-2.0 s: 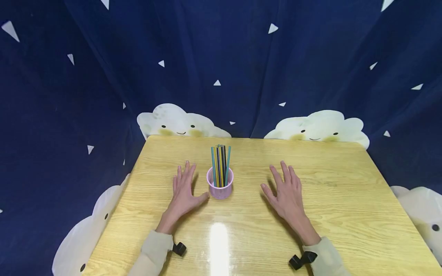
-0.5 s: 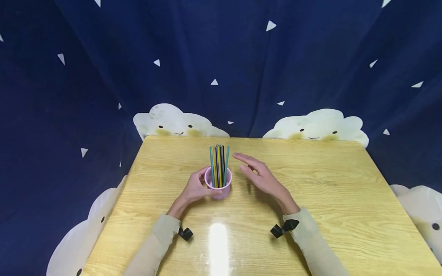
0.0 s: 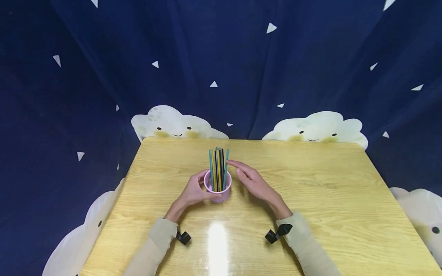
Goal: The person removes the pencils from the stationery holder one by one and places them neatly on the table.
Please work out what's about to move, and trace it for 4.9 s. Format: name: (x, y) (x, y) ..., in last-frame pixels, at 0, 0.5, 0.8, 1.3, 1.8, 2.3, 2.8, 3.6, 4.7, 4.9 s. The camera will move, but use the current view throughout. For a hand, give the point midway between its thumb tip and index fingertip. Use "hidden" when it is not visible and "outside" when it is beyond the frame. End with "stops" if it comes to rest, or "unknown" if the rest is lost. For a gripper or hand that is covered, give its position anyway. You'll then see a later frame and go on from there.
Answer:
teal pencil: (226, 168) (224, 169) (226, 169) (228, 168) (229, 168) (233, 165) (239, 160) (242, 161) (244, 178) (243, 179)
right hand: (233, 166) (227, 169) (228, 169) (233, 173) (232, 172) (233, 170) (239, 163) (242, 161) (244, 175) (243, 176)

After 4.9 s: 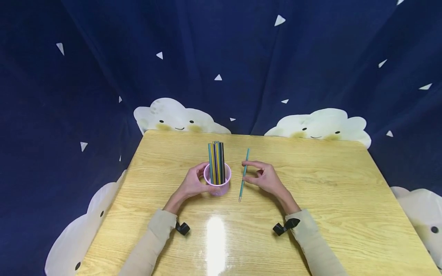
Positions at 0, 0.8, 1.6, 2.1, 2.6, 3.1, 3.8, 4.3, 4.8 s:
teal pencil: (244, 174) (241, 177) (239, 181) (239, 183) (239, 183) (239, 183) (230, 184) stops
right hand: (245, 171) (241, 174) (239, 178) (239, 179) (238, 179) (238, 179) (240, 174) (236, 169) (231, 166)

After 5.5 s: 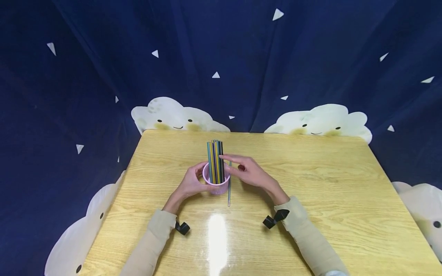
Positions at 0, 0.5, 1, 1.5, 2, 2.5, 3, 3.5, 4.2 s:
dark striped pencil: (223, 162) (223, 162) (222, 162) (223, 161) (225, 161) (227, 161) (230, 157) (233, 155) (239, 152)
right hand: (225, 162) (223, 163) (222, 165) (223, 164) (226, 162) (228, 161) (231, 159) (235, 155) (241, 151)

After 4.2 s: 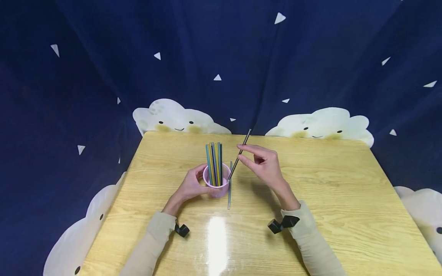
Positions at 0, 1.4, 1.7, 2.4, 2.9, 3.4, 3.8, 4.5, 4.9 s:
dark striped pencil: (240, 154) (240, 181) (238, 184) (232, 186) stops
right hand: (242, 153) (240, 174) (239, 176) (239, 175) (236, 172) (237, 171) (229, 169) (221, 168) (221, 167)

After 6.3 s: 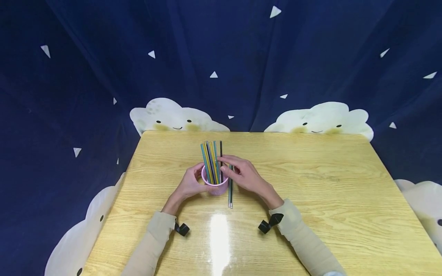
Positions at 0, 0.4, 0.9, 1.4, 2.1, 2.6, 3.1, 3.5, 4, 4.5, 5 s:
black pencil: (222, 162) (224, 161) (227, 157) (236, 151) (246, 153) (243, 170) (239, 180) (238, 183) stops
right hand: (222, 164) (225, 162) (229, 158) (237, 152) (247, 153) (243, 165) (238, 175) (237, 177) (237, 176) (239, 172) (235, 167)

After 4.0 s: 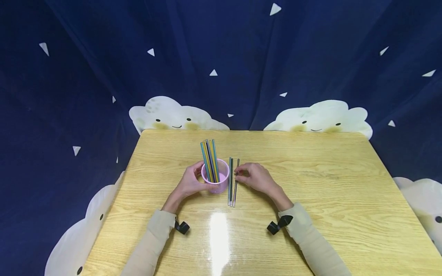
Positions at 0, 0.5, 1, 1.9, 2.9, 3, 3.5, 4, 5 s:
teal pencil: (216, 160) (216, 160) (216, 160) (216, 160) (216, 160) (216, 160) (218, 159) (223, 158) (229, 148)
right hand: (237, 175) (239, 170) (234, 166) (220, 164) (218, 163) (218, 163) (220, 162) (225, 160) (233, 151)

